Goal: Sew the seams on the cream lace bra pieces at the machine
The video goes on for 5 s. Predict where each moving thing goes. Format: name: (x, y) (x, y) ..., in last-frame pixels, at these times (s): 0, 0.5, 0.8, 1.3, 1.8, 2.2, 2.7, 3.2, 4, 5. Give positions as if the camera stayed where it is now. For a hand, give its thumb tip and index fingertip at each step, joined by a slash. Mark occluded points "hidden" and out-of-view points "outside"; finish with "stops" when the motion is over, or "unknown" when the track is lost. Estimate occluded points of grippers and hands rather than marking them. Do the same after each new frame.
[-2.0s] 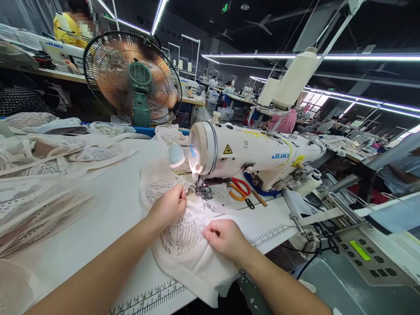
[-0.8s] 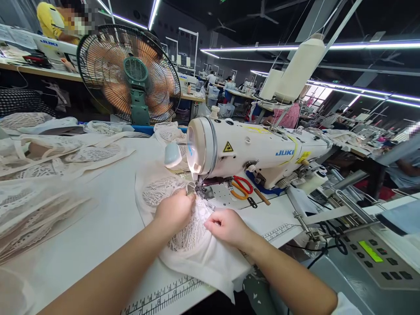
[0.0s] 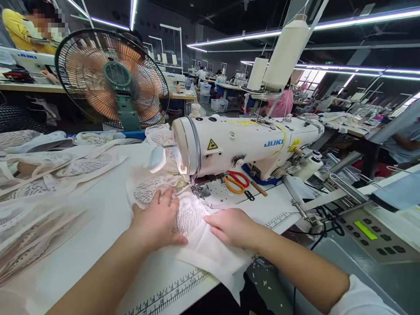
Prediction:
cream lace bra piece: (185, 219) (184, 208) (182, 204) (181, 201) (181, 196) (177, 193) (172, 187) (168, 180) (164, 176) (160, 174)
left hand: (182, 240)/(178, 201) (172, 213)/(167, 188) (171, 209)/(167, 187) (170, 201)/(166, 179) (172, 197)/(167, 180) (214, 256)/(204, 231) (202, 244)/(203, 223) (192, 228)/(200, 227) (184, 209)/(196, 212) (172, 202)/(186, 195)
right hand: (211, 229)/(205, 226) (202, 216)/(200, 213) (199, 216)/(197, 208) (200, 218)/(198, 207) (218, 227)/(213, 223) (231, 247)/(227, 249) (224, 237)/(221, 240) (213, 224)/(213, 225) (209, 217)/(201, 207) (209, 223)/(199, 206)

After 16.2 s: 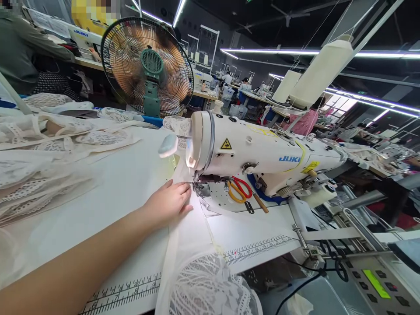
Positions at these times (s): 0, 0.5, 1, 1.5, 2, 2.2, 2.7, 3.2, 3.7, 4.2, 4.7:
cream lace bra piece: (196, 273) (192, 262) (183, 253) (174, 242) (169, 241) (167, 239) (157, 236) (157, 236) (159, 235) (163, 232) (162, 229)
left hand: (189, 206)/(190, 198) (190, 209)/(187, 213) unknown

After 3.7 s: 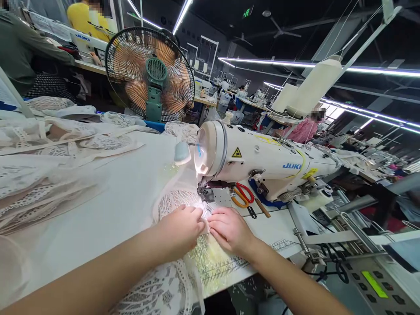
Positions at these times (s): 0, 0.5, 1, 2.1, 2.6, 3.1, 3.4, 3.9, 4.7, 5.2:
cream lace bra piece: (167, 241) (171, 238) (170, 235) (164, 236) (166, 230) (177, 229) (180, 230) (183, 231) (184, 228) (187, 221)
left hand: (191, 242)/(196, 235) (187, 226)/(194, 224) (188, 215)/(194, 216) (187, 220)/(188, 222) (180, 200)/(183, 204) unknown
right hand: (211, 230)/(206, 230) (208, 231)/(203, 228) (202, 224)/(198, 214) (218, 235)/(211, 230) (184, 248)/(181, 245) (207, 225)/(198, 227) (211, 221)/(201, 224) (211, 220)/(202, 223) (209, 218)/(206, 222) (213, 232)/(203, 222)

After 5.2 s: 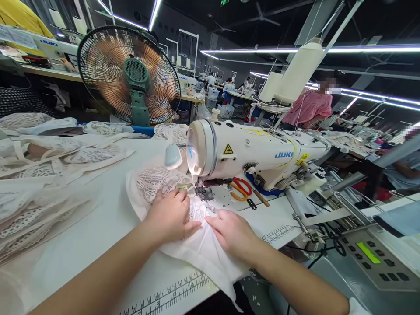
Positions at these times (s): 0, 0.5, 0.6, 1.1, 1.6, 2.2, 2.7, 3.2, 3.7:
cream lace bra piece: (189, 223) (186, 216) (187, 213) (185, 202) (188, 197) (183, 192) (179, 184) (175, 174) (172, 167)
left hand: (198, 222)/(189, 202) (183, 228)/(181, 195) (181, 221)/(179, 191) (176, 204)/(176, 179) (182, 192)/(179, 181) (198, 234)/(197, 218) (194, 219)/(198, 217) (205, 234)/(204, 231) (191, 217)/(197, 221)
right hand: (215, 230)/(205, 222) (214, 224)/(203, 214) (214, 223)/(202, 209) (215, 228)/(202, 203) (223, 230)/(213, 223) (234, 249)/(228, 254) (228, 241)/(222, 244) (220, 231)/(212, 229) (209, 221)/(204, 212)

